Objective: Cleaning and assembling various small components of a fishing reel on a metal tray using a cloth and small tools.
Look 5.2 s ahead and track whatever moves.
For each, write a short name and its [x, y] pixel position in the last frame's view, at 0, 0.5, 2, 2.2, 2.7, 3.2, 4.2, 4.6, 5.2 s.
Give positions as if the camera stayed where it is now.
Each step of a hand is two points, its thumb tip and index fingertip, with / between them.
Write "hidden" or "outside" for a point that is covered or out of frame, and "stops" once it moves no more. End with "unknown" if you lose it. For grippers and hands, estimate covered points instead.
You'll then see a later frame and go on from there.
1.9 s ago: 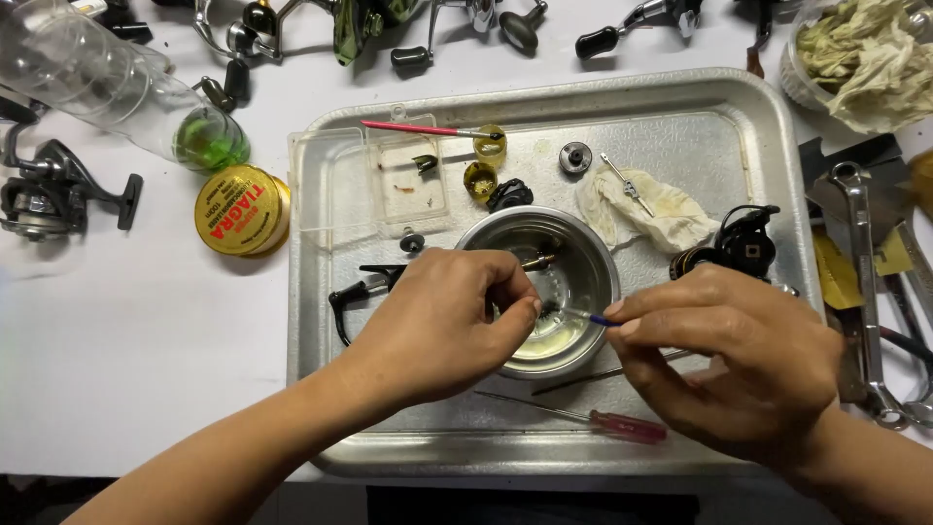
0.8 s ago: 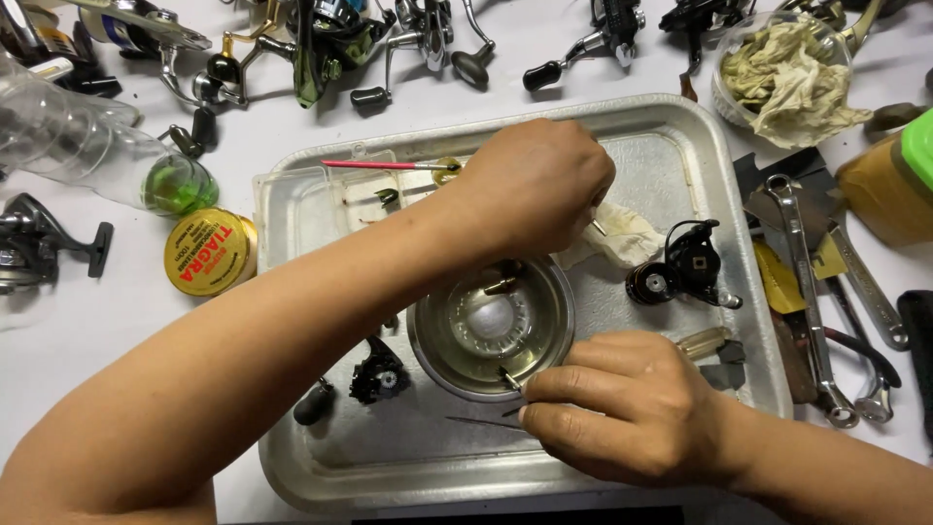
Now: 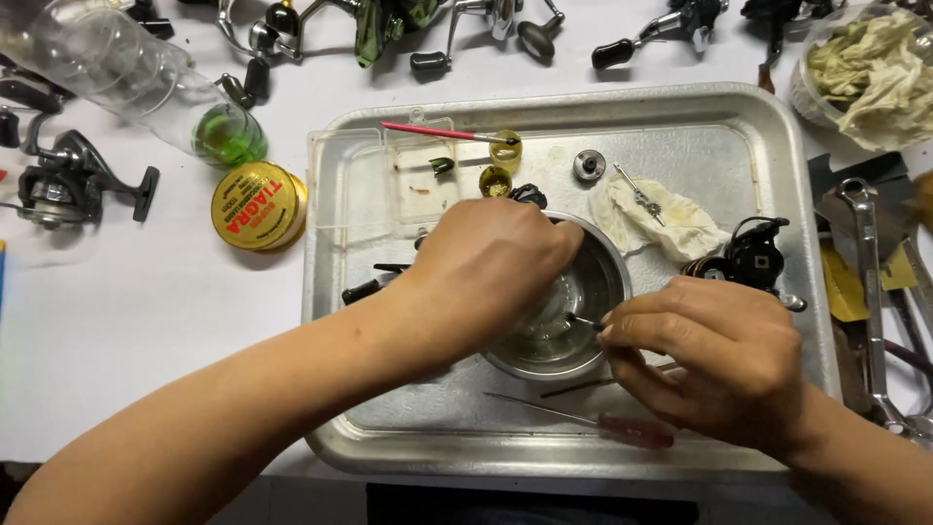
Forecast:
blue-handled paintbrush: [599, 327] [599, 312] [591, 287] [609, 284] [580, 286] [586, 285] [592, 286] [614, 301] [590, 312]
brass pinion gear: hidden hidden [546, 292] [554, 287] [542, 268] [542, 268] [542, 268] [542, 268] hidden
small ball bearing: hidden hidden [554, 295] [544, 290] [527, 270] [544, 289] [547, 295] [551, 301] [551, 307]
left hand: [517, 277]/[531, 268] [519, 262]/[529, 271] [551, 308]/[545, 279] [535, 300]/[532, 278] [521, 285]/[514, 264] [534, 302]/[533, 277] [532, 295]/[519, 289] [544, 304]/[524, 297] [539, 320]/[539, 274]
right hand: [599, 346]/[609, 335] [603, 323]/[611, 318] [557, 295]/[565, 284] [570, 286]/[578, 278] [570, 267]/[580, 241] [566, 297]/[586, 263] [582, 295]/[575, 269] [627, 306]/[653, 301] [606, 318]/[610, 308]

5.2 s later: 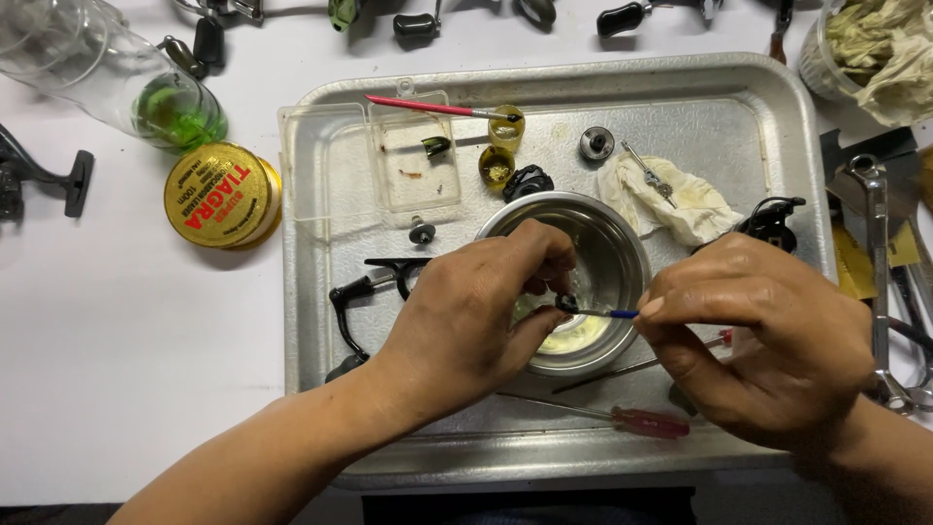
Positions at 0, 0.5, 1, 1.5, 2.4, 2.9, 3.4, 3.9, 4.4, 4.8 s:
blue-handled paintbrush: [627, 314] [612, 272] [619, 301] [602, 297] [622, 327] [601, 307] [642, 304] [600, 305] [652, 332] [641, 347]
left hand: [557, 319]/[561, 270] [546, 315]/[568, 270] [547, 318]/[567, 264] [564, 304]/[573, 280] [585, 331]/[583, 305] [557, 308]/[575, 280] [560, 307]/[570, 274] [579, 313]/[568, 288] [600, 351]/[567, 319] [597, 352]/[571, 315]
right hand: [644, 319]/[651, 308] [621, 281]/[621, 272] [634, 306]/[639, 302] [608, 293]/[607, 292] [635, 342]/[642, 335] [604, 311]/[607, 305] [661, 314]/[671, 299] [601, 301]/[607, 301] [668, 349]/[687, 345] [659, 373]/[665, 362]

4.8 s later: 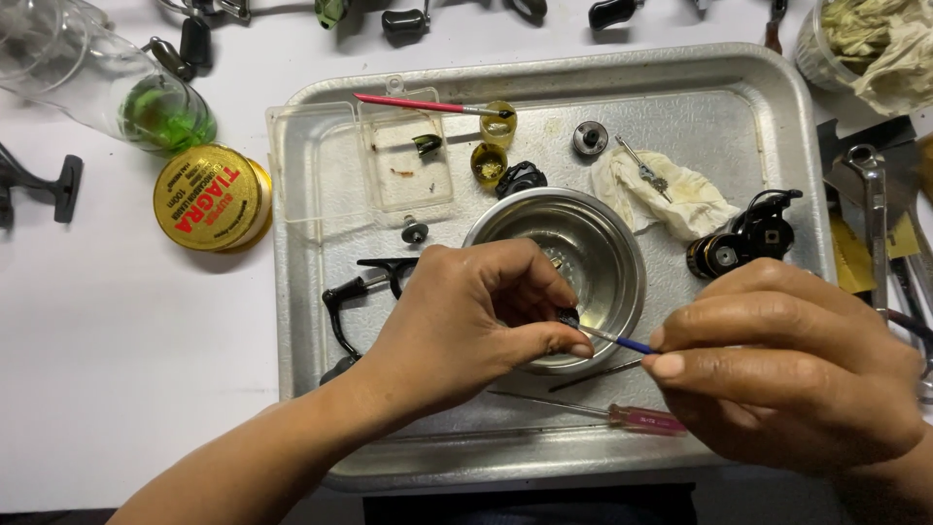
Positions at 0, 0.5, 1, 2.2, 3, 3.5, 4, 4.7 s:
blue-handled paintbrush: [636, 346] [607, 287] [637, 316] [647, 299] [637, 321] [628, 374] [658, 335] [611, 286]
small ball bearing: [567, 316] [569, 303] [563, 309] [564, 280] [568, 293] hidden hidden [654, 197]
left hand: [593, 350]/[566, 313] [582, 324]/[572, 302] [563, 320]/[566, 291] [567, 297]/[575, 260] [567, 289]/[561, 291] [620, 178]/[632, 204] [631, 175]/[646, 188] [525, 280]/[552, 270]
right hand: [655, 372]/[660, 361] [611, 288]/[622, 289] [666, 342]/[676, 316] [659, 310]/[667, 298] [641, 346]/[645, 333] [636, 422]/[627, 407] [676, 381]/[655, 351] [622, 285]/[611, 279]

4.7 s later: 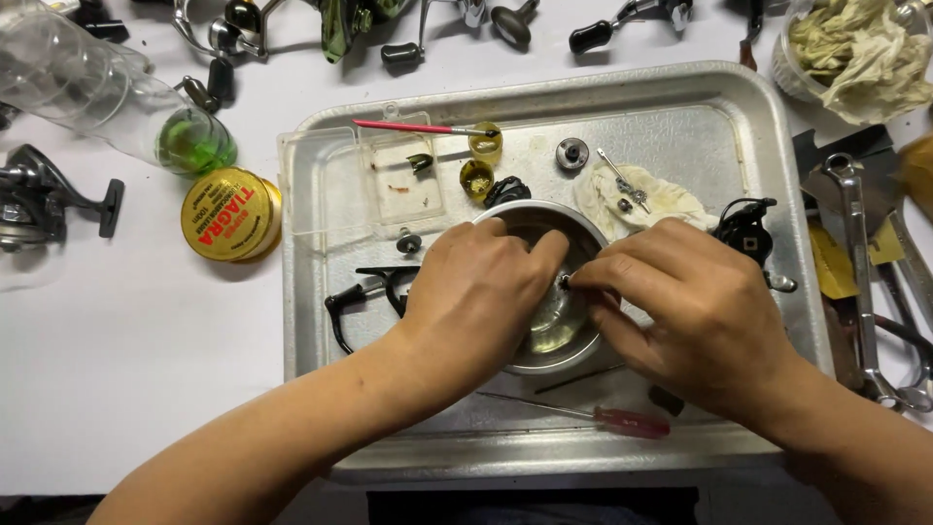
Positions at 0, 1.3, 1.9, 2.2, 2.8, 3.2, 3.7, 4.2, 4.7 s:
blue-handled paintbrush: [580, 284] [583, 286] [583, 283] [575, 279] [576, 294] [563, 290] [597, 282] [615, 262] [585, 271]
brass pinion gear: hidden [510, 285] [524, 281] [517, 276] [521, 292] [532, 286] [529, 262] [536, 265] [541, 268]
left hand: [510, 283]/[534, 272] [492, 293]/[519, 270] [517, 296]/[521, 271] [521, 284]/[518, 265] [506, 290]/[519, 279] [505, 303]/[535, 277] [520, 269]/[535, 254] [515, 294]/[513, 287] [501, 284]/[517, 290]
right hand: [591, 284]/[579, 278] [587, 289]/[591, 283] [591, 280]/[596, 279] [580, 287]/[583, 280] [579, 302]/[581, 298] [568, 300]/[566, 297] [589, 286]/[591, 276] [616, 261]/[622, 254] [580, 274]/[579, 245]

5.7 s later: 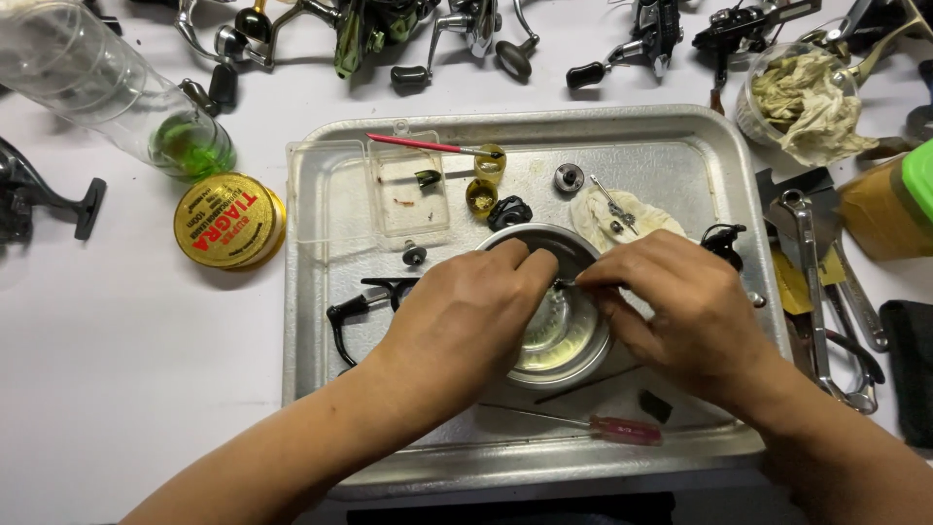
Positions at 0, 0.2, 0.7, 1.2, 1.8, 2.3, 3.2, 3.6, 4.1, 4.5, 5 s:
blue-handled paintbrush: [580, 284] [601, 293] [609, 299] [611, 289] [633, 300] [620, 290] [618, 296] [615, 302] [614, 296] [619, 285] [614, 293]
left hand: [494, 300]/[523, 295] [523, 321]/[520, 317] [510, 316]/[533, 306] [529, 309]/[548, 298] [548, 302]/[554, 290] [533, 292]/[552, 284] [539, 287]/[550, 278] [543, 288]/[551, 280] [547, 285]/[540, 284] [545, 286]/[534, 287] [543, 305]/[550, 267]
right hand: [593, 292]/[585, 279] [596, 295]/[588, 279] [620, 306]/[625, 297] [622, 292]/[626, 285] [648, 305]/[657, 290] [632, 289]/[643, 282] [631, 302]/[644, 287] [632, 311]/[639, 295] [628, 304]/[638, 292] [637, 292]/[640, 285] [632, 295]/[630, 288]

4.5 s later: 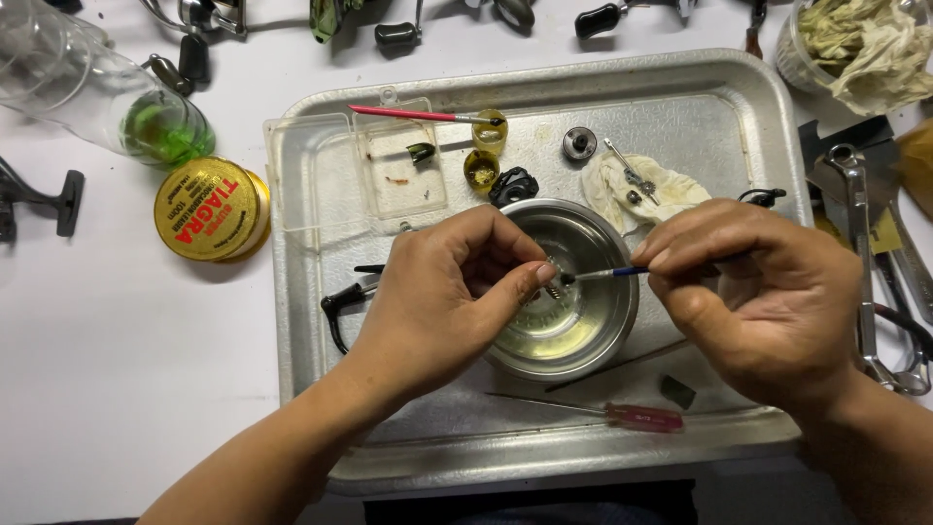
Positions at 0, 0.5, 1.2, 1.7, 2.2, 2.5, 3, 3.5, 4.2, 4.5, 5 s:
blue-handled paintbrush: [636, 270] [630, 280] [622, 284] [619, 287] [587, 294] [615, 286] [604, 293] [611, 293] [627, 286] [624, 279] [650, 297]
brass pinion gear: [553, 289] [549, 285] [556, 289] [555, 289] [551, 289] [554, 287] [546, 296] [545, 292] [549, 291] [559, 297] [576, 298]
left hand: [551, 272]/[538, 274] [550, 292]/[557, 252] [543, 304]/[554, 250] [545, 295]/[545, 253] [537, 290]/[552, 264] [539, 297]/[561, 275] [522, 293]/[552, 265] [522, 302]/[556, 274] [532, 304]/[571, 254] [556, 311]/[560, 254] [584, 314]/[571, 297]
right hand: [657, 277]/[661, 269] [651, 282]/[648, 274] [639, 294]/[641, 287] [637, 296]/[641, 286] [594, 304]/[594, 295] [630, 302]/[635, 292] [610, 299]/[613, 292] [619, 307]/[627, 293] [642, 298]/[645, 288] [640, 286]/[639, 279] [672, 317]/[677, 301]

